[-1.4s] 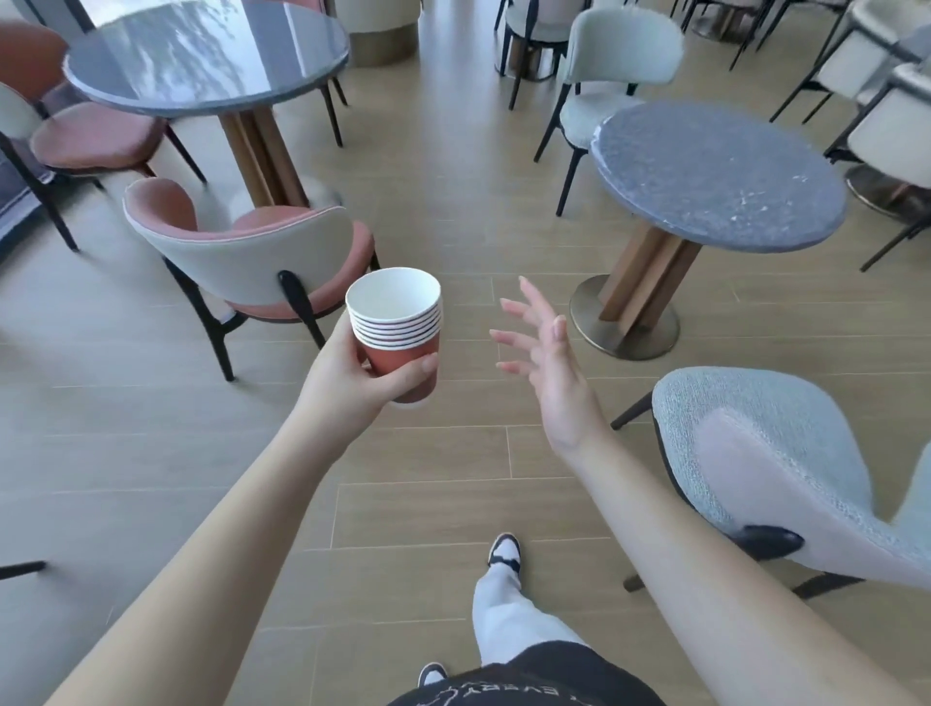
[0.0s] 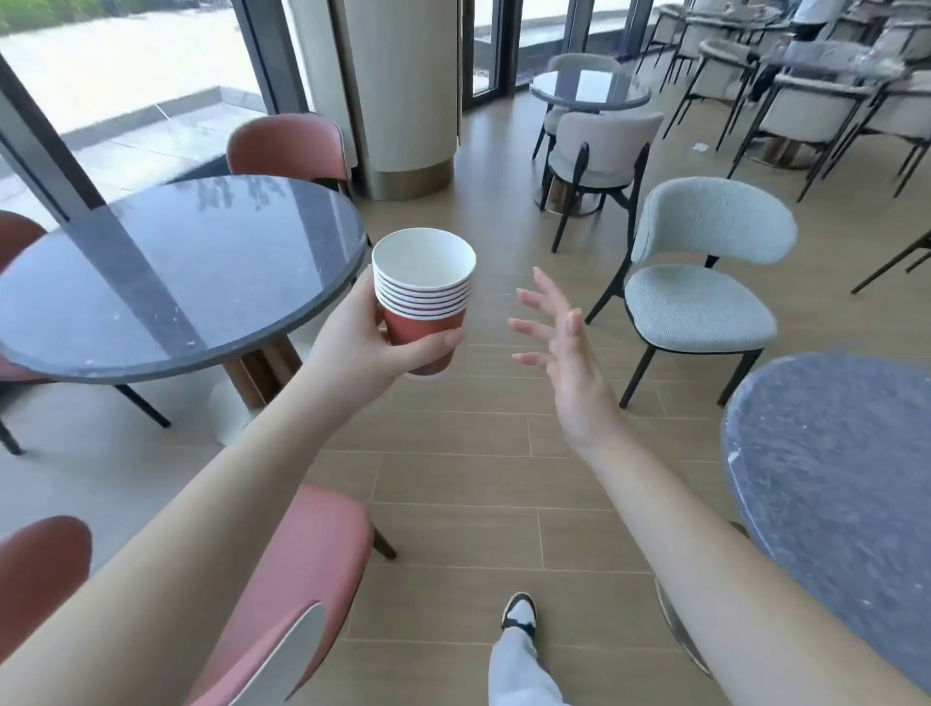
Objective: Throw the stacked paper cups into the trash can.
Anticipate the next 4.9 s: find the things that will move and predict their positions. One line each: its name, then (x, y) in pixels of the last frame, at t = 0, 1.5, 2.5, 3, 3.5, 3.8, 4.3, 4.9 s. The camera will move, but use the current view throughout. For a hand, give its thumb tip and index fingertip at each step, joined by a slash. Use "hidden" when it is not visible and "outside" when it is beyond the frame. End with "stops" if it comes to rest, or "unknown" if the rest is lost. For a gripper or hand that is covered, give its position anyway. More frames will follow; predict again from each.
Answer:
stack of red paper cups: (423, 297) (388, 47) (372, 12) (369, 17) (358, 16) (334, 20) (315, 21) (305, 22)
left hand: (459, 337)/(426, 267) (408, 43)/(387, 29) (387, 7)/(372, 1) (384, 11)/(370, 6) (372, 10)/(360, 2) (347, 13)/(335, 6) (326, 13)/(314, 7) (317, 12)/(305, 8)
right hand: (571, 307)/(533, 270) (444, 20)/(429, 22) outside outside outside outside outside outside

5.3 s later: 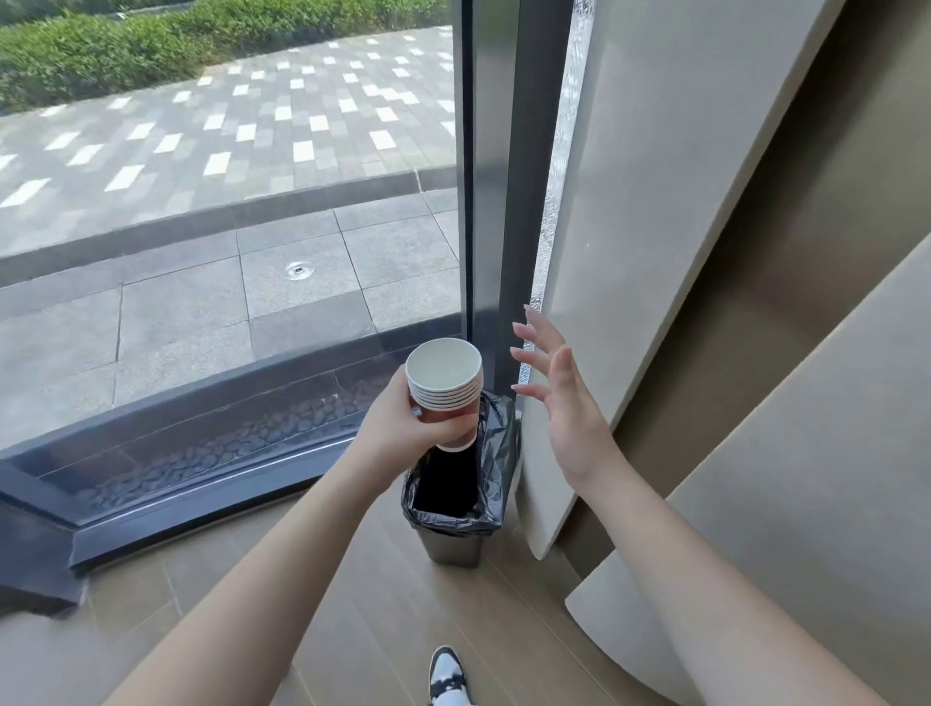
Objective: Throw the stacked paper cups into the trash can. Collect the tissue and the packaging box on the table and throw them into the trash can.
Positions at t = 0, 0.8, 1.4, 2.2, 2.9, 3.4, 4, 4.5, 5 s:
stack of red paper cups: (445, 390) (428, 448) (428, 448) hidden hidden hidden hidden hidden hidden
left hand: (473, 423)/(444, 365) (436, 336)/(410, 309) (362, 324)/(353, 310) (37, 590)/outside unknown
right hand: (565, 343)/(525, 305) (492, 272)/(476, 261) (448, 280)/(427, 270) (215, 433)/(163, 431) unknown

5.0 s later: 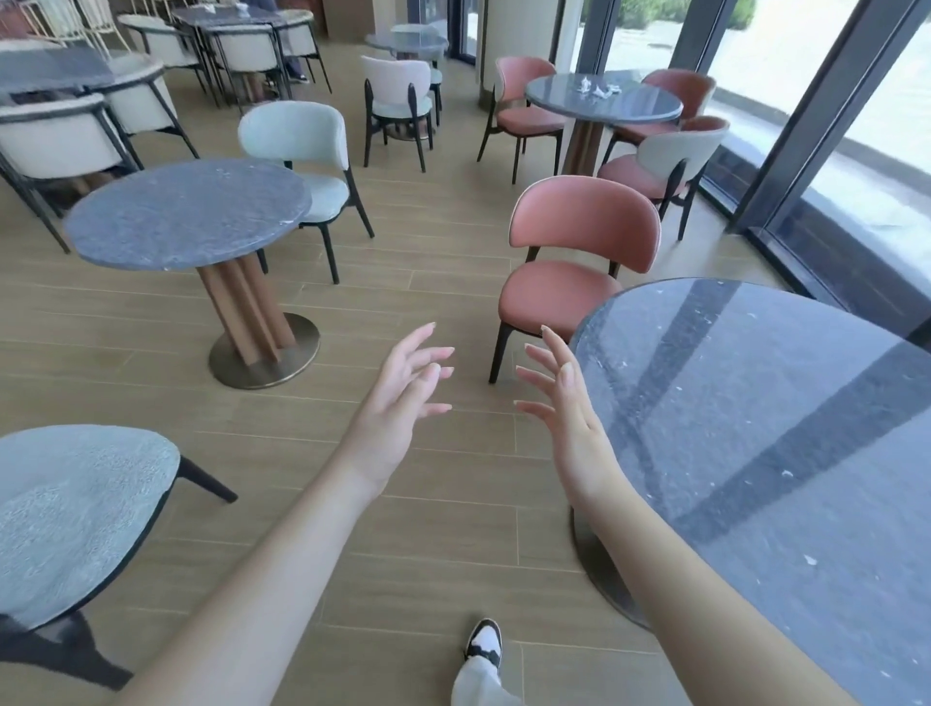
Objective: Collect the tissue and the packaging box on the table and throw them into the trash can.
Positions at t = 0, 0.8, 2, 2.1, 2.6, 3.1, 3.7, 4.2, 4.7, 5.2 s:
left hand: (434, 365)/(433, 327) (369, 181)/(372, 171) (433, 98)/(436, 101) (434, 99)/(436, 100) (443, 73)/(446, 71) (486, 64)/(489, 65) (504, 49)/(508, 51) (536, 43)/(540, 46) (560, 39)/(563, 43) (565, 38)/(569, 45)
right hand: (565, 363)/(543, 328) (448, 179)/(443, 171) (480, 102)/(478, 103) (479, 102)/(478, 103) (491, 76)/(488, 81) (519, 73)/(515, 75) (535, 53)/(533, 53) (566, 51)/(564, 50) (584, 40)/(583, 41) (587, 42)/(587, 42)

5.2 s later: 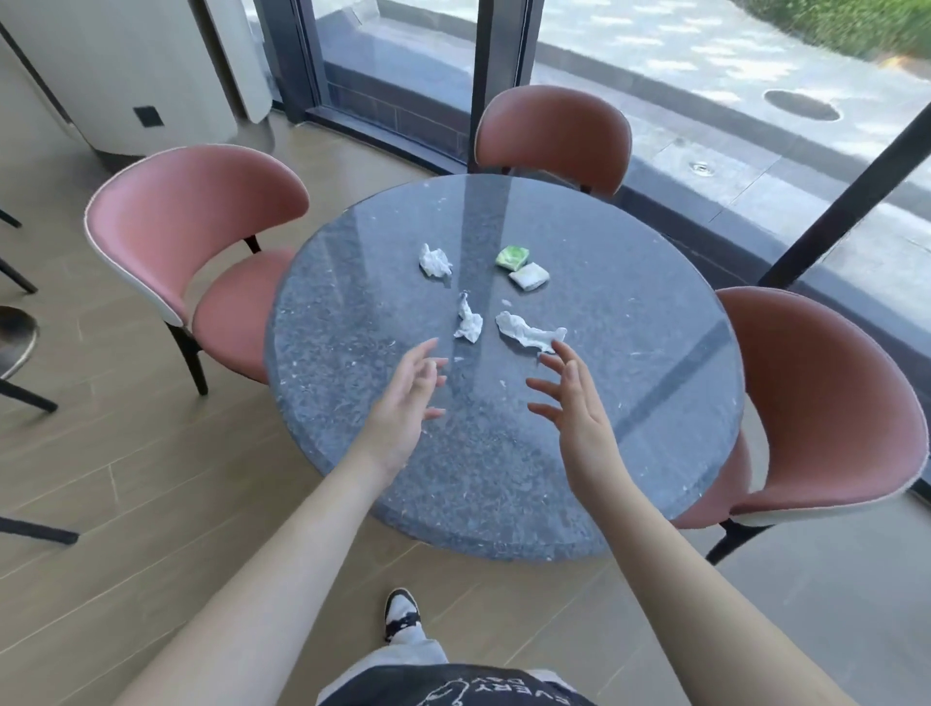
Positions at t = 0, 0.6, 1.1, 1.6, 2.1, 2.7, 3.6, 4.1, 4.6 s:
long crumpled white tissue: (529, 333) (529, 333) (529, 333) (529, 333) (537, 347) (469, 252) (464, 269) (470, 278) (458, 280)
small white package: (529, 277) (529, 277) (529, 277) (529, 277) (529, 277) (529, 277) (528, 276) (537, 274) (523, 251)
left hand: (429, 358)/(440, 339) (480, 297)/(476, 285) (489, 339)/(480, 305) (477, 328)/(478, 324) (517, 345)/(522, 339) (455, 264)/(458, 251) (456, 279)/(452, 268) (453, 278)/(469, 271) (441, 272)/(458, 276)
right hand: (567, 361)/(548, 338) (563, 300)/(548, 288) (577, 304)/(564, 294) (582, 309)/(568, 300) (581, 297)/(570, 289) (562, 288)/(549, 278) (536, 267)/(549, 265) (543, 271)/(546, 280) (536, 243)/(535, 259)

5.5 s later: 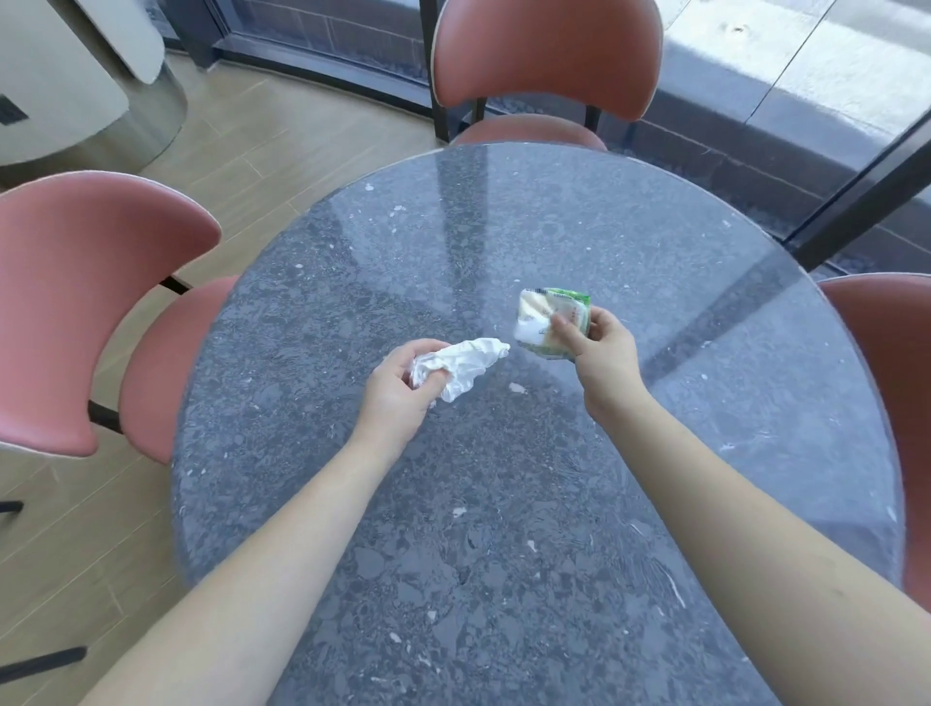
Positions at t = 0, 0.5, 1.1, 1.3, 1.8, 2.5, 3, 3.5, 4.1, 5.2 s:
long crumpled white tissue: (460, 364) (543, 501) outside hidden hidden hidden hidden hidden hidden hidden
small white package: (544, 322) (606, 422) outside outside hidden hidden hidden hidden hidden hidden
small green package: (570, 301) (641, 384) outside outside hidden hidden hidden hidden hidden hidden
left hand: (443, 371)/(450, 351) (512, 435)/(520, 409) outside outside unknown
right hand: (555, 320)/(560, 318) (625, 421)/(635, 407) outside outside unknown

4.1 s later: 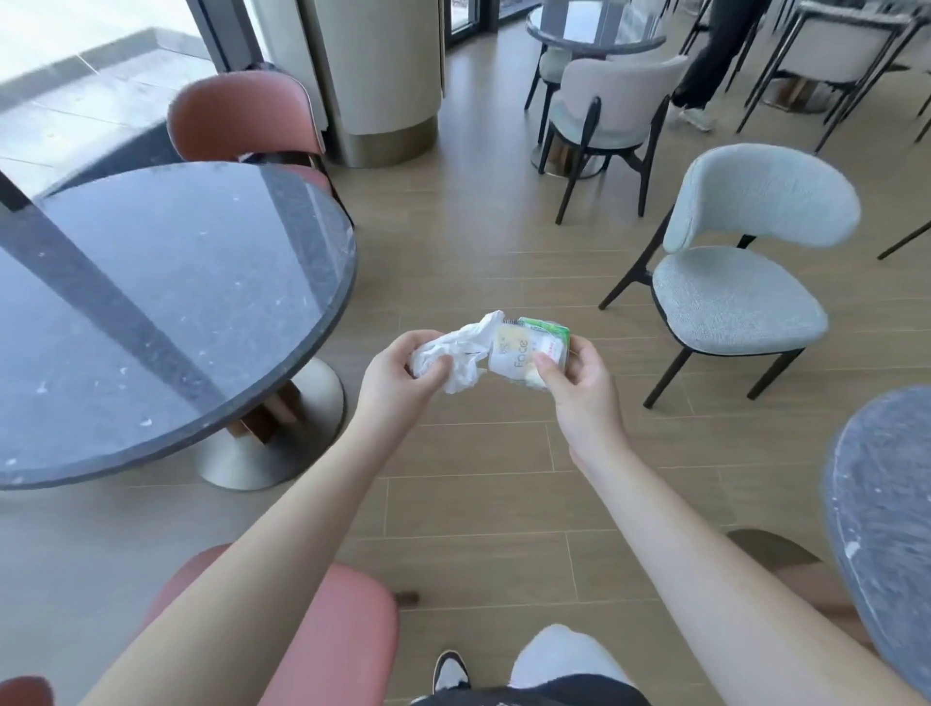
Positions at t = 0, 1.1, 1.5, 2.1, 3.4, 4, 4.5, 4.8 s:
long crumpled white tissue: (460, 351) (412, 96) (390, 55) (387, 19) outside outside outside outside
small white package: (524, 354) (453, 102) (427, 58) (413, 18) outside outside outside outside
small green package: (545, 329) (464, 87) (436, 44) (420, 7) outside outside outside outside
left hand: (443, 360)/(451, 343) (404, 102)/(405, 93) (383, 58)/(383, 51) (381, 22)/(380, 17) outside outside outside outside
right hand: (537, 354)/(545, 333) (461, 102)/(463, 93) (433, 55)/(435, 50) (419, 17)/(419, 13) outside outside outside outside

